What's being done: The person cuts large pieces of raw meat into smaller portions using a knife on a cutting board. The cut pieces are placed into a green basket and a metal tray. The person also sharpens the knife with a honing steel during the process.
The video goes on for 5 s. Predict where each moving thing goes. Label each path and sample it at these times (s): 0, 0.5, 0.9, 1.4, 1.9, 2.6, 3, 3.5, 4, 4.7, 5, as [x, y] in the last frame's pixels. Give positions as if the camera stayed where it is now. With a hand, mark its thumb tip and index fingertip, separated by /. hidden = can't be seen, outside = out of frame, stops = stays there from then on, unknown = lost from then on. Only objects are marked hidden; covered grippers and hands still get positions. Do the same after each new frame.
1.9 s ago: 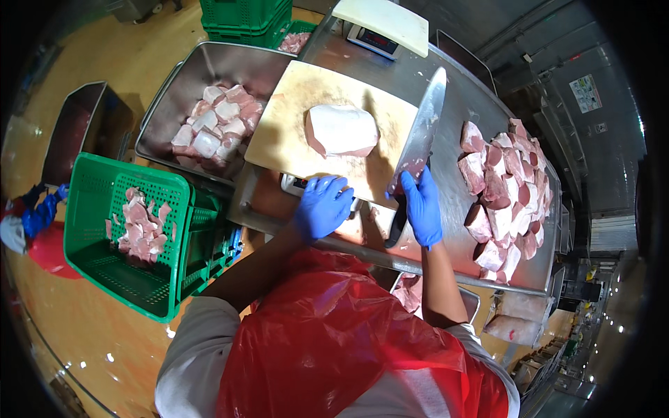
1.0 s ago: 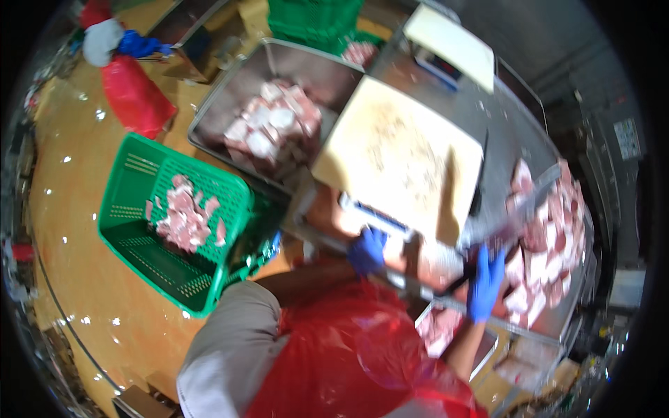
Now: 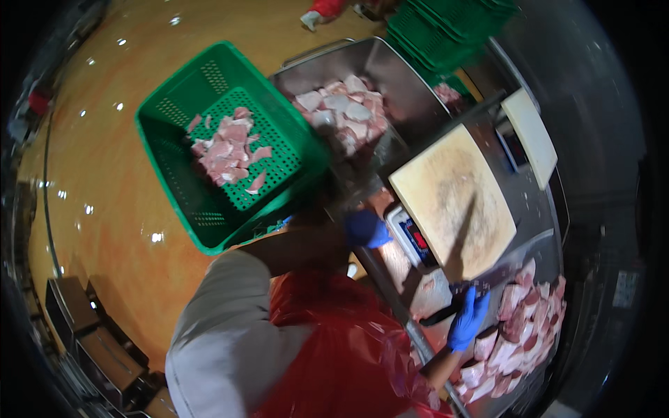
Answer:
large chef's knife: [487, 281] [478, 313] [458, 379] [407, 413] [467, 377] [489, 296] [486, 296] [507, 243] [470, 214] [484, 257] [461, 217]
long fat-capped pork piece: [507, 338] [507, 338] [507, 338] [498, 341] [506, 278] [461, 193] [462, 248] [476, 217] stops
left hand: [374, 236]/[371, 234] [321, 112]/[318, 97] [493, 340]/[510, 342] [491, 341]/[504, 343] [507, 286]/[503, 277] [458, 164]/[462, 149] [434, 242]/[447, 215] [448, 230]/[463, 220] [445, 228]/[450, 224] [453, 236]/[456, 229] [445, 233]/[446, 229]
right hand: [472, 293]/[471, 287] [467, 317]/[466, 311] [448, 379]/[445, 377] [405, 410]/[404, 407] [459, 378]/[458, 374] [480, 300]/[478, 296] [474, 301]/[472, 295] [500, 249]/[497, 240] [465, 238]/[469, 240] [479, 281]/[485, 281] [460, 247]/[466, 243]

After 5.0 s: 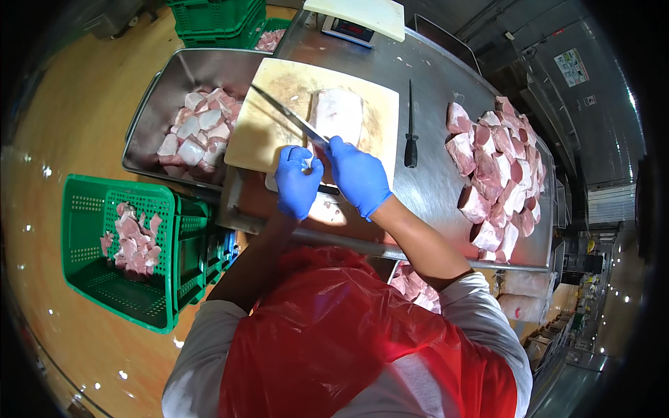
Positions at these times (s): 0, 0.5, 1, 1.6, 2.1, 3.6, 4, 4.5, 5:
large chef's knife: [313, 135] [409, 192] [412, 143] [392, 180] [310, 139] [286, 139] [335, 172] [407, 168] [425, 149]
long fat-capped pork piece: [336, 119] [337, 124] [341, 116] [339, 124] [315, 123] [315, 123] [315, 123] [315, 123] [334, 119]
thin pork slice: hidden hidden hidden hidden hidden [280, 151] [282, 151] [109, 239] hidden
left hand: [315, 159]/[310, 156] [207, 178]/[204, 184] [356, 136]/[341, 95] [307, 150]/[305, 140] [304, 155]/[299, 159] [267, 157]/[266, 152] [261, 153]/[259, 149] [126, 225]/[120, 215] [327, 143]/[322, 100]
right hand: [337, 159]/[340, 152] [427, 208]/[431, 205] [406, 168]/[403, 170] [394, 202]/[398, 202] [333, 160]/[336, 151] [313, 169]/[313, 158] [360, 194]/[360, 182] [406, 200]/[407, 200] [413, 168]/[412, 166]

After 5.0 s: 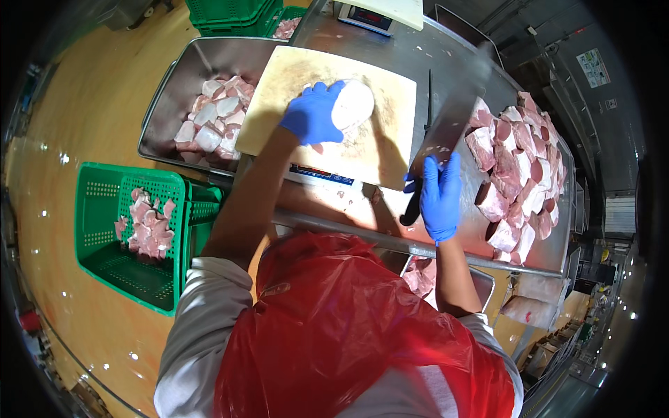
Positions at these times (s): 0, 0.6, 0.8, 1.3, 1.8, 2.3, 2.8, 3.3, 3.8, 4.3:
large chef's knife: [439, 141] [314, 126] [359, 163] [370, 151] [359, 161] [400, 154] [375, 76] [459, 284] [451, 335] [483, 259]
lean pink pork piece: [491, 202] [491, 202] [491, 202] [491, 202] [491, 202] [491, 202] [491, 202] [491, 202] [483, 205] [450, 147]
small pork trimming: hidden hidden hidden hidden [324, 154] [136, 209] hidden hidden hidden hidden
left hand: [339, 132]/[334, 88] [304, 181]/[306, 172] [289, 178]/[289, 169] [328, 155]/[322, 146] [321, 164]/[321, 160] [138, 214]/[130, 206] [182, 126]/[182, 117] [465, 219]/[482, 196] [482, 211]/[490, 191] [455, 152]/[455, 132]
right hand: [426, 160]/[425, 159] [337, 150]/[337, 138] [382, 185]/[375, 171] [388, 183]/[389, 171] [390, 183]/[383, 168] [402, 149]/[390, 142] [377, 103]/[361, 100] [450, 291]/[446, 289] [445, 336]/[442, 333] [472, 268]/[469, 266]

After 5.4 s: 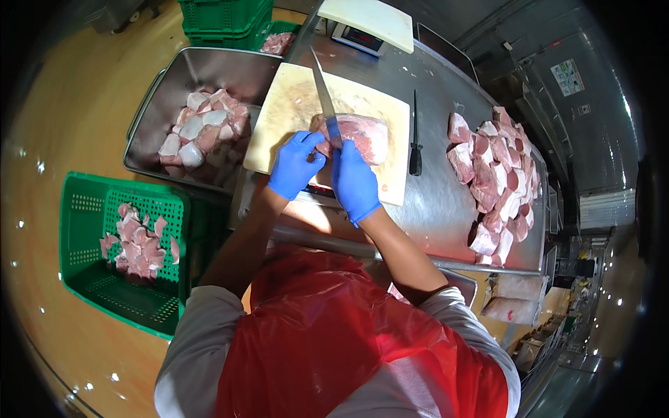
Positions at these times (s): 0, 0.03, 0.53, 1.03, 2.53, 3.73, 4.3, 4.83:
large chef's knife: [333, 131] [333, 130] [381, 214] [388, 132] [364, 207] [388, 203] [343, 170] [368, 169]
ragged pork trimming: hidden hidden [321, 147] [331, 182] hidden hidden hidden hidden
left hand: [321, 152]/[323, 136] [320, 151]/[323, 137] [321, 143]/[311, 119] [331, 187]/[326, 178] [253, 163]/[247, 161] [313, 170]/[323, 154] [327, 176]/[322, 176] [312, 169]/[305, 167]
right hand: [338, 157]/[342, 153] [338, 158]/[341, 153] [393, 237]/[398, 231] [387, 139]/[382, 140] [385, 231]/[387, 224] [391, 230]/[396, 227] [365, 191]/[366, 184] [386, 196]/[389, 189]

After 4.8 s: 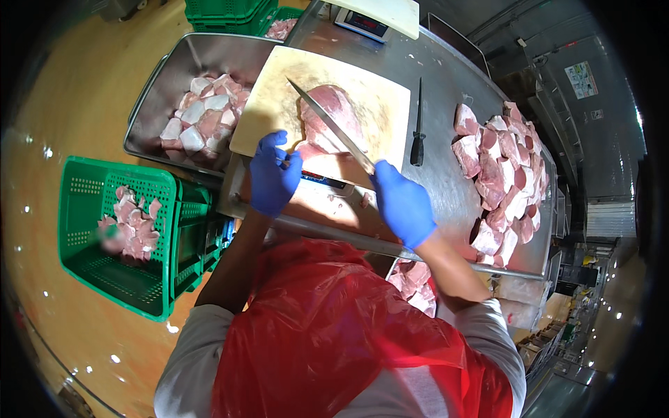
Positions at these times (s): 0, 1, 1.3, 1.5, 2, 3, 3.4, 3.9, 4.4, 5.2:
large chef's knife: [356, 154] [443, 151] [441, 154] [392, 164] [323, 127] [321, 136] [423, 173] [423, 126] [372, 92] [458, 269]
lean pink pork piece: [331, 121] [331, 121] [352, 114] [347, 114] [342, 113] [342, 116] [342, 116] [342, 116] [335, 110] hidden
pink pork trimming: hidden hidden hidden hidden hidden [327, 152] [266, 181] hidden hidden hidden
left hand: [298, 153]/[291, 149] [321, 129]/[294, 94] [345, 138]/[365, 98] [338, 142]/[331, 108] [329, 151]/[314, 146] [330, 155]/[312, 152] [249, 172]/[236, 173] [197, 126]/[195, 112] [314, 106]/[323, 97] [468, 204]/[483, 178]
right hand: [375, 183]/[379, 176] [431, 166]/[428, 154] [425, 178]/[421, 177] [396, 192]/[397, 191] [347, 147]/[352, 141] [344, 153]/[349, 146] [441, 182]/[442, 177] [412, 144]/[407, 147] [369, 90]/[359, 87] [451, 274]/[444, 272]

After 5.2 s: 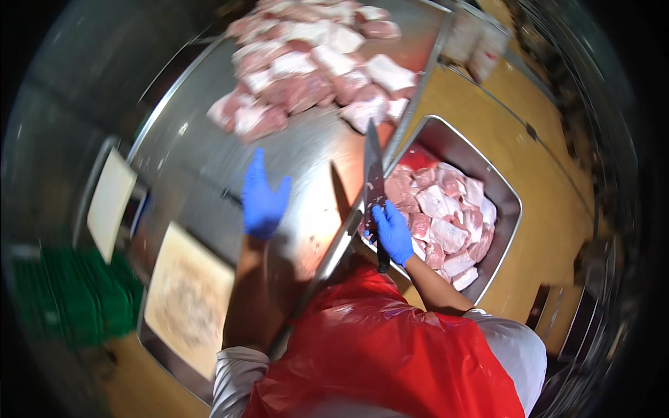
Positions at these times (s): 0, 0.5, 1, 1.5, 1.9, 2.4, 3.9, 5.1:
large chef's knife: [374, 193] [474, 219] [409, 156] [245, 228] [201, 322] [244, 302] [184, 285] [199, 332]
marbled pork piece: [365, 109] [371, 101] [275, 208] [185, 320] [181, 331] [184, 326] [186, 311] [189, 340]
left hand: [283, 182]/[255, 154] [374, 121]/[359, 90] [259, 199]/[265, 187] [191, 332]/[173, 335] [206, 338]/[198, 337] [210, 338]/[206, 338] [194, 301]/[165, 308] [200, 352]/[201, 354]
right hand: [375, 209]/[372, 212] [466, 228]/[462, 233] [412, 170]/[411, 174] [258, 243]/[262, 243] [221, 326]/[215, 321] [267, 297]/[258, 292] [205, 307]/[204, 297] [220, 333]/[214, 329]

